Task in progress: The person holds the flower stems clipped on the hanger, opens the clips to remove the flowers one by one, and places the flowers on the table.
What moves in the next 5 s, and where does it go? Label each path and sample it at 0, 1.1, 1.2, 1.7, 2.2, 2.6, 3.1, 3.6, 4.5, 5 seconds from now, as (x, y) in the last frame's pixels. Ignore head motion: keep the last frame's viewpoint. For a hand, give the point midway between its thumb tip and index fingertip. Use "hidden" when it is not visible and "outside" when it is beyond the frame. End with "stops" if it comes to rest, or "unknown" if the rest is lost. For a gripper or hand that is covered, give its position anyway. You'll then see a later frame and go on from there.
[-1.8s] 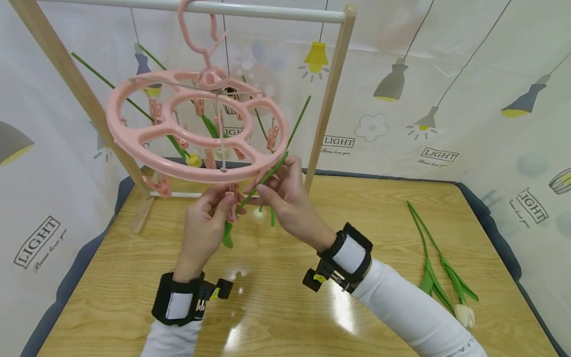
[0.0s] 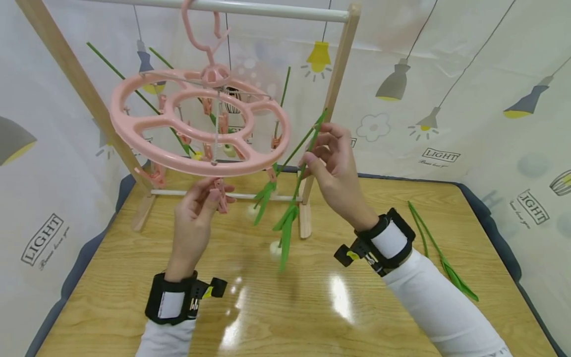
white tulip: (297, 188) (359, 195) (362, 195) (378, 208) (396, 227) (410, 248) (412, 260) (410, 266) stops
right hand: (311, 143) (361, 138) (364, 140) (376, 154) (391, 171) (399, 193) (403, 210) (402, 210) (401, 222) (398, 222)

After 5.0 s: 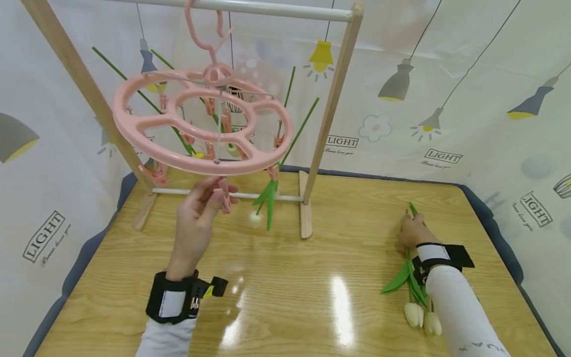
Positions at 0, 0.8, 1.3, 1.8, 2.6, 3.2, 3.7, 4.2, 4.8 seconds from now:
white tulip: (280, 167) (280, 167) (280, 167) (281, 182) (280, 191) (274, 197) (265, 194) (275, 191) (278, 188)
left hand: (230, 184) (223, 184) (221, 186) (219, 185) (248, 185) (260, 190) (249, 190) stops
right hand: (400, 223) (357, 195) (296, 178) (277, 188) (263, 198) (253, 210) (269, 204) (290, 178) (299, 167)

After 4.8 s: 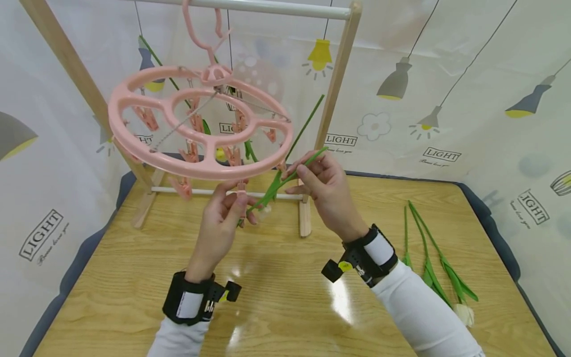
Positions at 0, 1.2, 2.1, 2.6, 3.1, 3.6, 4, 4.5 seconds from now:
white tulip: (277, 186) (272, 188) (268, 191) (269, 196) (300, 196) (338, 189) (372, 176) (412, 176)
left hand: (249, 188) (248, 186) (247, 189) (244, 191) (239, 189) (233, 187) (222, 186) (216, 187)
right hand: (298, 166) (294, 169) (287, 169) (290, 165) (321, 152) (351, 140) (383, 129) (414, 125)

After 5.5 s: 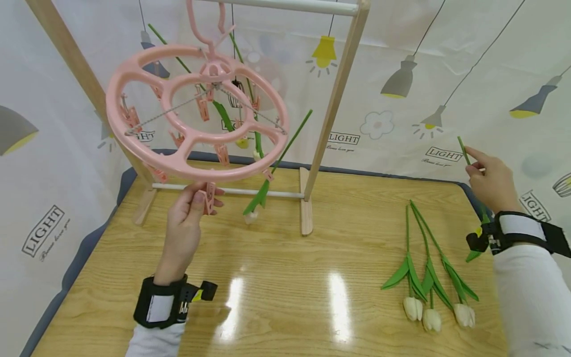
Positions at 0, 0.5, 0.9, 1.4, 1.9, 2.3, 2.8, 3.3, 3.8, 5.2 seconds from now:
white tulip: (483, 210) (474, 191) (476, 229) (457, 202) (440, 209) (435, 229) (428, 238) (449, 261) stops
pink tulip: (275, 167) (275, 167) (275, 167) (275, 167) (275, 167) (275, 167) (275, 167) (275, 167) (275, 167) (284, 179)
right hand: (457, 156) (460, 182) (446, 184) (442, 196) (433, 209) (426, 215) (419, 225) (419, 224) (388, 200) (272, 180)

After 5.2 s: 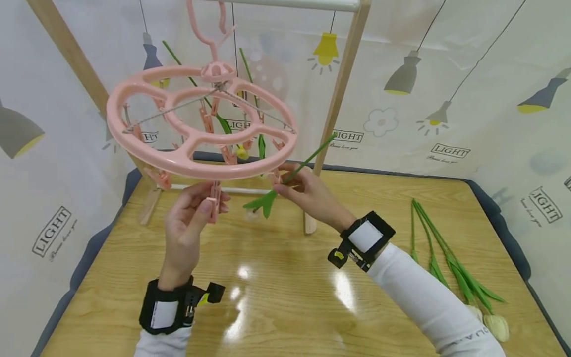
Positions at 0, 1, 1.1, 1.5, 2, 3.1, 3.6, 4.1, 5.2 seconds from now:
pink tulip: (286, 178) (282, 190) (282, 190) (276, 196) (264, 195) (277, 198) (270, 192) stops
left hand: (219, 191) (233, 182) (236, 182) (258, 185) (259, 184) (263, 188) (257, 186) stops
right hand: (275, 179) (269, 193) (268, 193) (264, 197) (274, 186) (298, 171) (291, 179) (294, 168) (279, 173)

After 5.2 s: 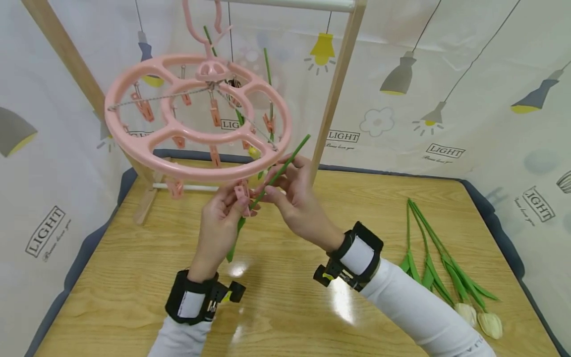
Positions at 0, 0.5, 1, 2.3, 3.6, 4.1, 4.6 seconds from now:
pink tulip: (261, 194) (259, 195) (265, 192) (334, 169) (374, 175) (392, 179) (411, 187)
left hand: (252, 187) (251, 189) (245, 190) (231, 186) (219, 187) stops
right hand: (275, 173) (271, 174) (273, 173) (336, 145) (375, 143) (396, 143) (418, 147)

